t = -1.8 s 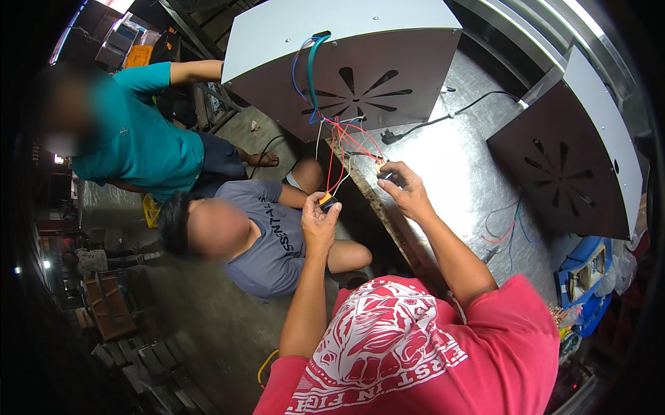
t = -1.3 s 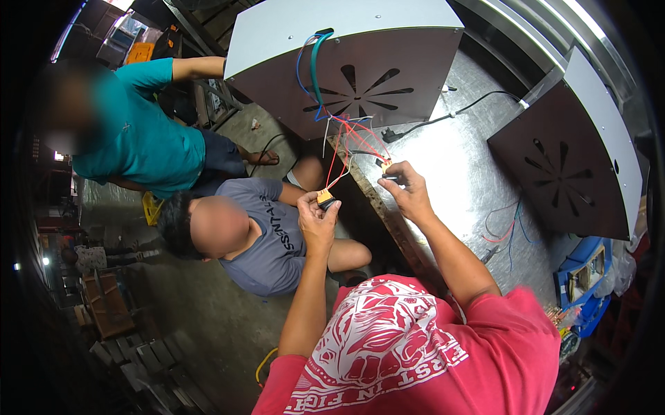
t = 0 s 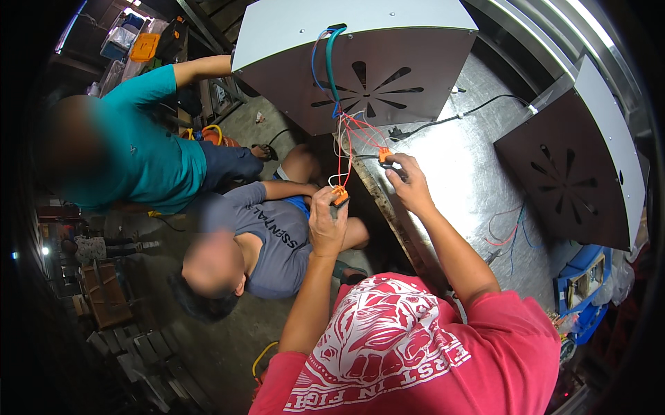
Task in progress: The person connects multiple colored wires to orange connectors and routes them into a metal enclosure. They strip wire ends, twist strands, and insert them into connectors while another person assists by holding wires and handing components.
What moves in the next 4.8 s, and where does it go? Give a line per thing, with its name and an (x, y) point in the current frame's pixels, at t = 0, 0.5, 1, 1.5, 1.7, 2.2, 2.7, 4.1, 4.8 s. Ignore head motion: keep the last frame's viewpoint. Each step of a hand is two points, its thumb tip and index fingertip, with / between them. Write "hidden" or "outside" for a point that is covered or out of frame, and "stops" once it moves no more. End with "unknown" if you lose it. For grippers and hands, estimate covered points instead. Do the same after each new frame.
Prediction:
orange and black switch connector: (340, 196) (343, 193) (346, 196) (346, 196) (348, 195) (343, 199) (358, 195) (360, 194) (361, 190)
orange and black switch connector: (386, 157) (367, 165) stops
left hand: (345, 202)/(334, 193) (346, 204)/(340, 192) (345, 205)/(343, 198) (348, 206)/(343, 198) (352, 207)/(345, 199) (349, 203)/(337, 197) (363, 209)/(351, 195) (348, 194)/(346, 197) (353, 201)/(348, 190)
right hand: (389, 173)/(390, 159) (364, 201)/(365, 191) (356, 203)/(358, 196) (354, 205)/(357, 199) (355, 203)/(360, 199) (365, 198)/(369, 197) (365, 199)/(360, 185) (366, 205)/(367, 189) (371, 193)/(369, 189)

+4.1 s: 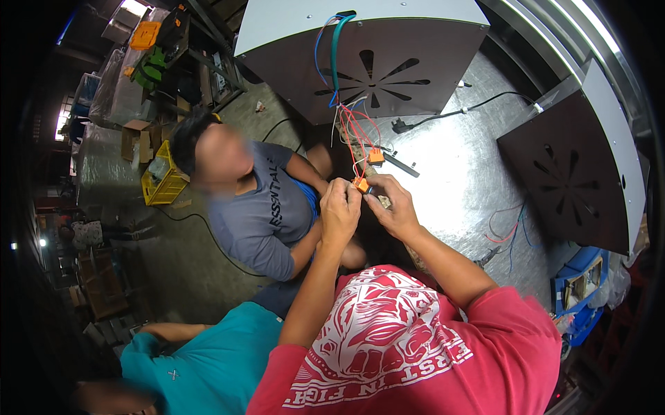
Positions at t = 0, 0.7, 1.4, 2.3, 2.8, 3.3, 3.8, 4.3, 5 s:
orange and black switch connector: (363, 185) (364, 182) (361, 179) (367, 180) (369, 184) (368, 185) (376, 190) (376, 200) (374, 205)
bundle of colored wires: (349, 124) (349, 121) (347, 122) (349, 123) (350, 122) (353, 124) (360, 124) (354, 130) (343, 137)
left hand: (351, 185)/(349, 188) (356, 192)/(350, 181) (355, 188)/(351, 187) (362, 192)/(358, 189) (365, 196)/(361, 190) (366, 197)/(360, 190) (365, 198)/(362, 194) (361, 181)/(361, 185) (351, 203)/(347, 198)
right hand: (369, 197)/(371, 181) (374, 185)/(372, 180) (373, 185)/(369, 180) (375, 189)/(374, 182) (375, 192)/(376, 183) (377, 192)/(378, 188) (379, 192)/(381, 189) (380, 203)/(382, 195) (379, 206)/(378, 196)

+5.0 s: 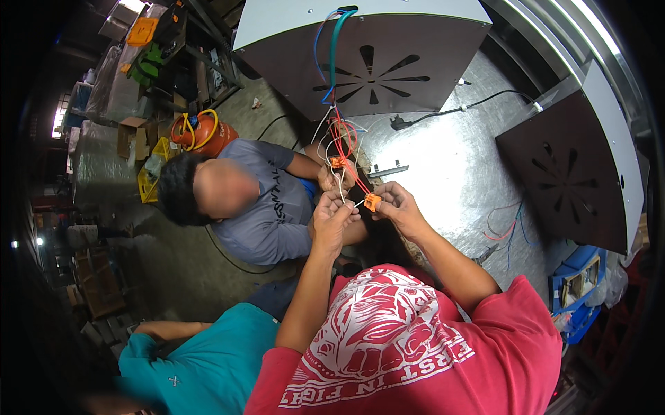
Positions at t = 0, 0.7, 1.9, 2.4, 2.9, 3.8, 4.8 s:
orange and black switch connector: (372, 202) (379, 202) (384, 192) (379, 193) stops
bundle of colored wires: (341, 133) (348, 128) (361, 122) (361, 123) (365, 124) (361, 124) (356, 124)
left hand: (348, 200)/(344, 195) (362, 200)/(362, 198) (386, 211)/(377, 200) (380, 206)/(371, 200) (375, 201)/(369, 196) (373, 208)/(365, 199) (374, 208)/(363, 197)
right hand: (377, 203)/(375, 193) (382, 201)/(381, 195) (391, 192)/(390, 189) (395, 198)/(388, 191) (387, 198)/(388, 193) (384, 209)/(388, 197) (385, 207)/(385, 194)

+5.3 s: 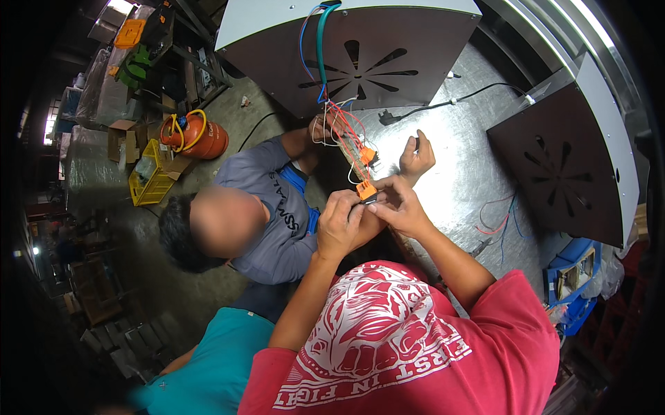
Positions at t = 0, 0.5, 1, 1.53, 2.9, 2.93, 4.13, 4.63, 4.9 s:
orange and black switch connector: (367, 192) (380, 196) (380, 193) (385, 202) (386, 198) (386, 198) (394, 194) stops
left hand: (362, 206)/(357, 199) (363, 192)/(366, 191) (364, 190)/(363, 191) (367, 195)/(366, 196) (367, 193)/(366, 192) (367, 193)/(366, 192) (360, 187)/(362, 186) (368, 189)/(370, 185) (366, 189)/(369, 185)
right hand: (372, 205)/(374, 188) (390, 195)/(380, 185) (384, 195)/(384, 185) (388, 204)/(386, 194) (391, 198)/(387, 189) (391, 198)/(387, 189) (399, 195)/(396, 188) stops

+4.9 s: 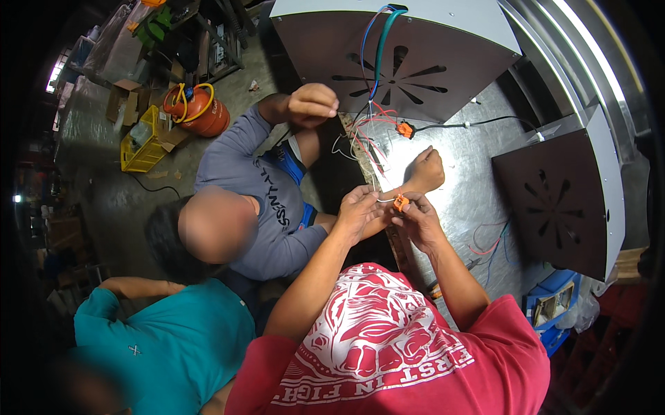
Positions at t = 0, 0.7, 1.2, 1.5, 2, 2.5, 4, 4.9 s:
orange and black switch connector: (401, 203) (396, 205) (396, 204) (397, 202) (397, 199) (385, 190) hidden hidden
bundle of colored wires: (368, 127) (368, 124) (363, 128) (363, 128) (363, 128) (363, 128) (351, 114) (358, 113)
left hand: (375, 192)/(377, 189) (372, 195)/(374, 192) (363, 184)/(360, 178) (425, 206)/(424, 198) (376, 189)/(373, 180) (335, 164)/(326, 154) (363, 131)/(358, 128) (373, 143)/(370, 133)
right hand: (405, 204)/(404, 198) (403, 206)/(400, 198) (401, 206)/(400, 198) (405, 203)/(404, 196) (399, 199)/(398, 192) (389, 191)/(387, 184) (362, 109)/(355, 113) (375, 104)/(369, 113)

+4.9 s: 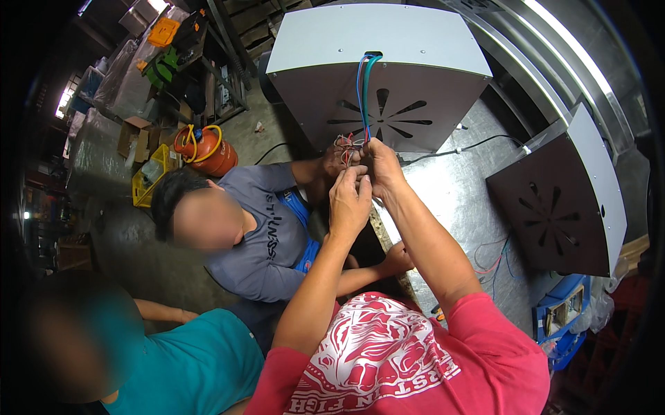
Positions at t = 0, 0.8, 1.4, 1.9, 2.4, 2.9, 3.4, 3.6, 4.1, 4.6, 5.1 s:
bundle of colored wires: (353, 151) (356, 155) (360, 163) (363, 170) (364, 169) stops
short gray wire: hidden hidden (362, 158) (373, 163) (378, 163) hidden hidden hidden (387, 155) (388, 157) hidden
left hand: (366, 178)/(364, 170) (350, 162)/(346, 150) (357, 161)/(356, 160) (358, 161)/(359, 166) (359, 163)/(360, 165) (359, 164)/(359, 160) (364, 166)/(364, 161) (363, 163)/(362, 158) stops
right hand: (366, 142)/(361, 151) (363, 152)/(362, 157) (368, 161)/(367, 164) (388, 156)/(383, 159) (384, 147)/(379, 148) (366, 153)/(373, 150) (370, 150)/(379, 153) (370, 150)/(377, 152) (384, 157)/(383, 158) (406, 164)/(403, 168) (419, 198)/(417, 202)

